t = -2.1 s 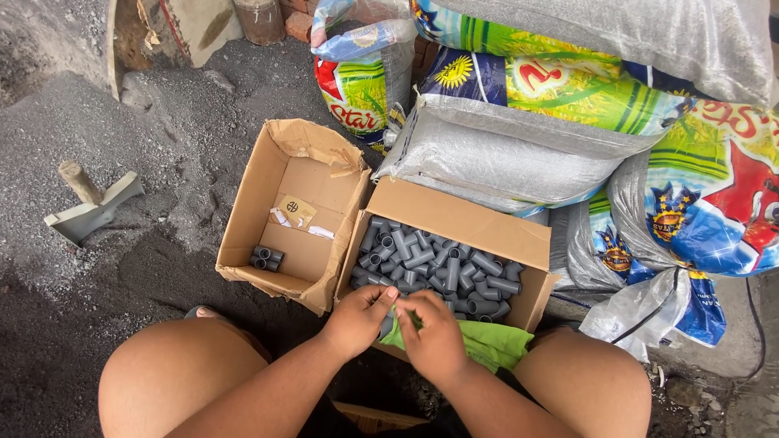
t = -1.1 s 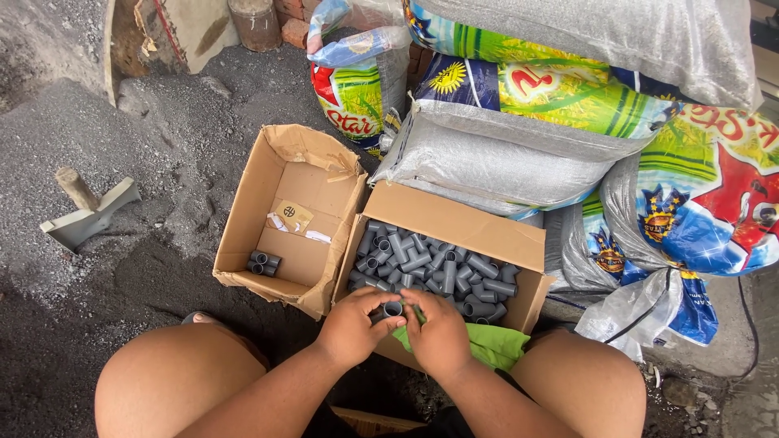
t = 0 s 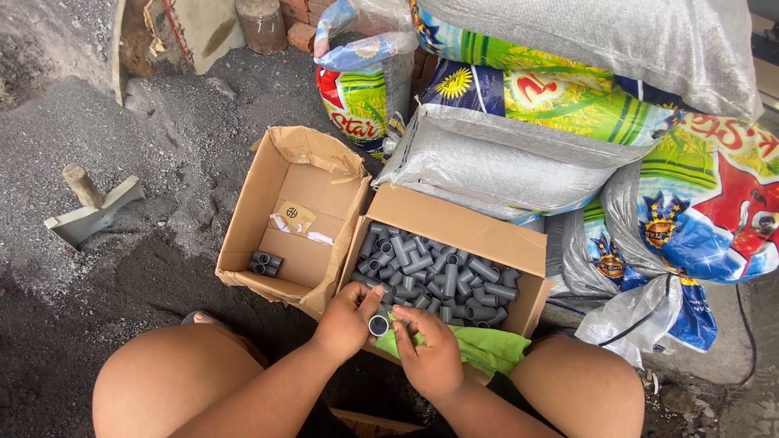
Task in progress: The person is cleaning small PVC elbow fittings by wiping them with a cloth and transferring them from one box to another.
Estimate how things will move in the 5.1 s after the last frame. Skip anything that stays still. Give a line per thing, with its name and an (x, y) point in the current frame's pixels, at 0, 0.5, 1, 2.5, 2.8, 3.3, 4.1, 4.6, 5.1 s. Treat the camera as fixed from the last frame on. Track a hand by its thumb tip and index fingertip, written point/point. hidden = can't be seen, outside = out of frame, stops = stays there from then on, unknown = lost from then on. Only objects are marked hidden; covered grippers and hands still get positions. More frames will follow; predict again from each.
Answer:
gray PVC tee fitting: (379, 320) (378, 323) (383, 323) (386, 314) (388, 313) (392, 310) stops
left hand: (382, 287)/(373, 310) (387, 294)/(364, 311) (396, 299)/(373, 319) (392, 307)/(381, 301) (392, 301)/(381, 298) (386, 295)/(389, 310) (380, 301)/(389, 325) stops
right hand: (394, 325)/(396, 308) (389, 330)/(384, 321) (397, 325)/(394, 311) (399, 316)/(399, 295) (402, 314)/(399, 295) (401, 322)/(398, 308) (399, 327)/(401, 318) (400, 324)/(403, 314) (411, 311)/(415, 301)

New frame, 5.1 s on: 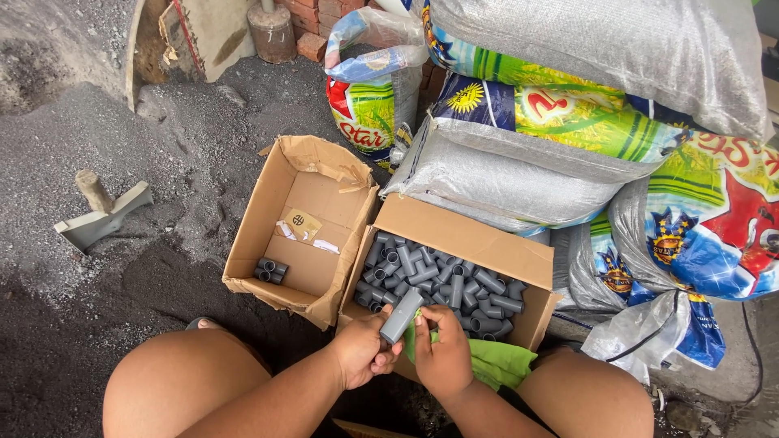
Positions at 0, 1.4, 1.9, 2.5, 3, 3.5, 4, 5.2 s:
green cloth: (494, 363) (498, 362) (500, 361) (489, 360) (495, 357) (491, 361) (485, 359) (481, 352)
gray PVC tee fitting: (400, 316) (410, 319) (413, 314) (408, 310) (398, 311) (401, 312) (387, 308) (376, 311)
left hand: (389, 306)/(400, 330) (400, 303)/(411, 325) (400, 298)/(414, 309) (391, 305)/(398, 298) (393, 312)/(389, 291) (395, 320)/(392, 294) (376, 310)/(377, 292) (361, 324)/(368, 312)
right hand: (419, 321)/(423, 311) (421, 326)/(422, 324) (438, 318)/(440, 309) (396, 341)/(396, 338) (414, 307)/(415, 301) (399, 335)/(402, 329) (393, 330)/(395, 327) (388, 319)/(386, 308)

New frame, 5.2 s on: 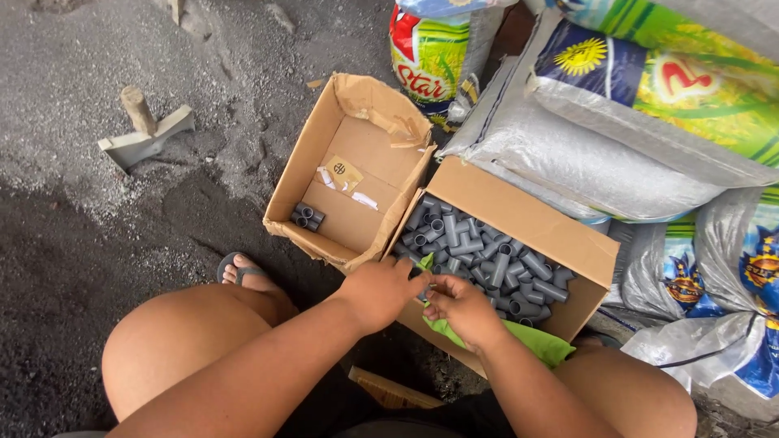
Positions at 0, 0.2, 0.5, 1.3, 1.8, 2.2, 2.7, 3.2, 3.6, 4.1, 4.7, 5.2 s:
green cloth: (521, 341) (521, 341) (521, 341) (521, 341) (521, 341) (521, 341) (521, 341) (457, 332) (498, 341) (475, 328) (509, 339) (505, 332)
gray PVC tee fitting: (422, 287) (412, 259) (375, 225) (327, 200) (306, 195) (312, 202) stops
left hand: (403, 296)/(411, 284) (393, 280)/(402, 267) (364, 252)/(382, 219) (318, 213)/(321, 212) (320, 221)/(319, 214) (330, 238)/(336, 226) (339, 254)/(346, 237) (345, 246)/(349, 230) (383, 207)/(380, 200) (429, 283)/(438, 277) (455, 261)/(444, 239) (445, 253)/(443, 240)
right hand: (429, 294)/(426, 281) (415, 272)/(417, 257) (380, 239)/(388, 226) (360, 218)/(356, 214) (412, 241)/(408, 236) (436, 263)/(434, 261) (416, 249)/(418, 245) (424, 261)/(442, 249) (429, 277)/(432, 270) (487, 296)/(487, 279) (536, 298)/(530, 284) (530, 296)/(522, 284)

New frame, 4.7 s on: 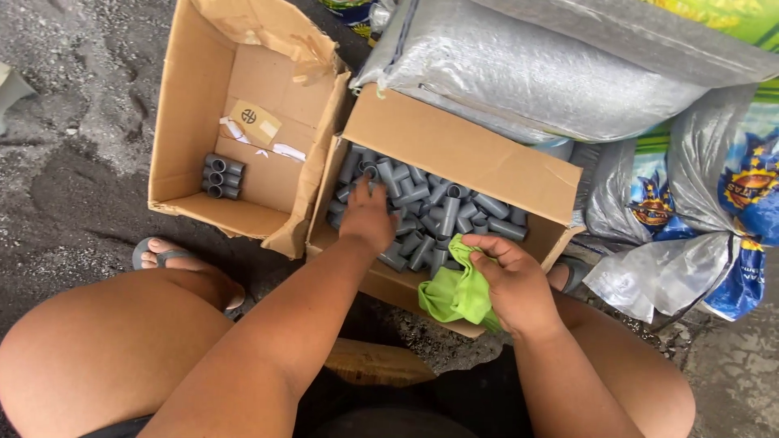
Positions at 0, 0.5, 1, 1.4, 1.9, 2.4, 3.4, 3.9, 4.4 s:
green cloth: (459, 292) (468, 275) (482, 307) outside (461, 408) (459, 382) (503, 384) (517, 394) (510, 382)
gray PVC tee fitting: hidden (369, 167) (420, 232) (388, 288) (349, 312) (366, 293) (376, 298) (379, 285) (374, 294)
left hand: (393, 215)/(380, 189) (384, 204)/(382, 188) (423, 241)/(412, 218) (405, 302)/(397, 262) (364, 323)/(377, 305) (372, 309)/(369, 273) (386, 306)/(381, 276) (387, 291)/(379, 264) (380, 295)/(374, 283)
right hand: (480, 252)/(473, 236) (473, 250)/(465, 236) (452, 252)/(453, 233) (414, 292)/(410, 258) (366, 318)/(370, 285) (395, 284)/(391, 265) (395, 292)/(398, 279) (397, 292)/(392, 276) (392, 295)/(382, 276)

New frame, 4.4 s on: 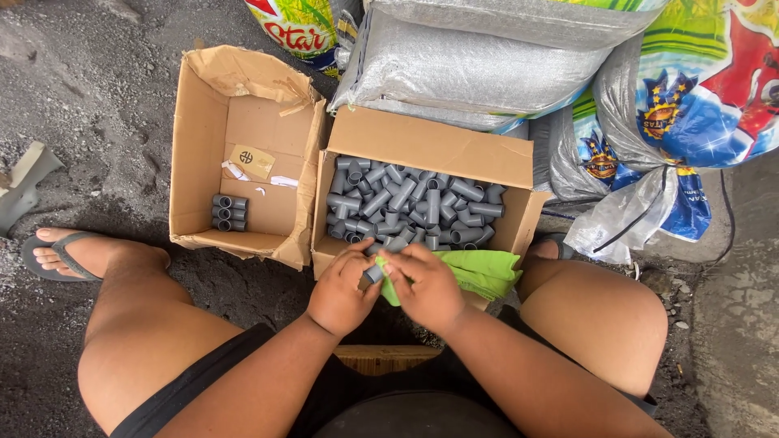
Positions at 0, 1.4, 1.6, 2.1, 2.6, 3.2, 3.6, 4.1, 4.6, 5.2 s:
left hand: (381, 274)/(373, 263) (375, 281)/(372, 279) (383, 279)/(369, 272) (377, 287)/(364, 271) (384, 285)/(363, 275) (383, 280)/(363, 273) (371, 272)/(359, 267) (380, 279)/(366, 261) (381, 291)/(383, 274) (377, 289)/(380, 281)
right hand: (390, 268)/(378, 252) (385, 284)/(378, 269) (405, 257)/(408, 247) (388, 281)/(384, 271) (393, 272)/(392, 263) (391, 277)/(387, 269) (388, 274)/(385, 261) (397, 259)/(393, 245) (385, 271)/(379, 261) (398, 260)/(392, 252)

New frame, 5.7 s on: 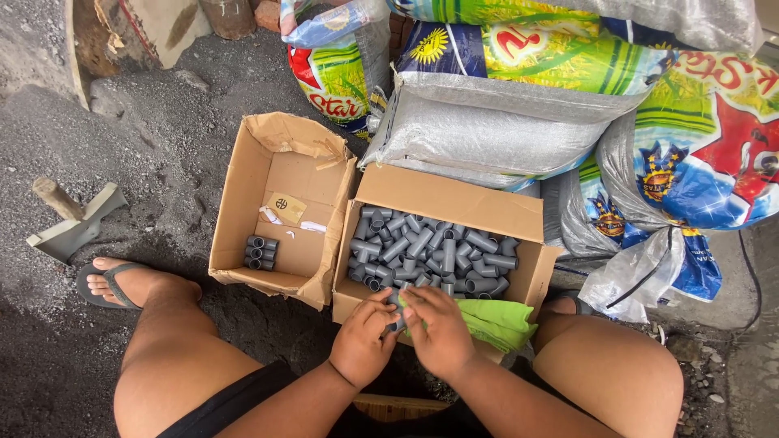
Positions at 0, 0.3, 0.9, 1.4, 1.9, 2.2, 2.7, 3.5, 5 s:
gray PVC tee fitting: (397, 315) (395, 312) (407, 312) (389, 298) (389, 326) (382, 322) (385, 325) (384, 323) (377, 300)
left hand: (394, 325)/(397, 320) (397, 324)/(397, 310) (408, 327)/(394, 292) (386, 305)/(382, 297) (387, 311)/(389, 316) (380, 304)/(384, 315) (375, 302)/(376, 324) (371, 299)/(377, 321) (380, 302)/(381, 291)
right hand: (406, 311)/(401, 291) (404, 311)/(401, 290) (404, 302)/(404, 304) (410, 308)/(403, 284) (401, 316)/(394, 297) (393, 326)/(388, 312) (398, 317)/(393, 304) (400, 314)/(399, 309) (403, 308)/(402, 298)

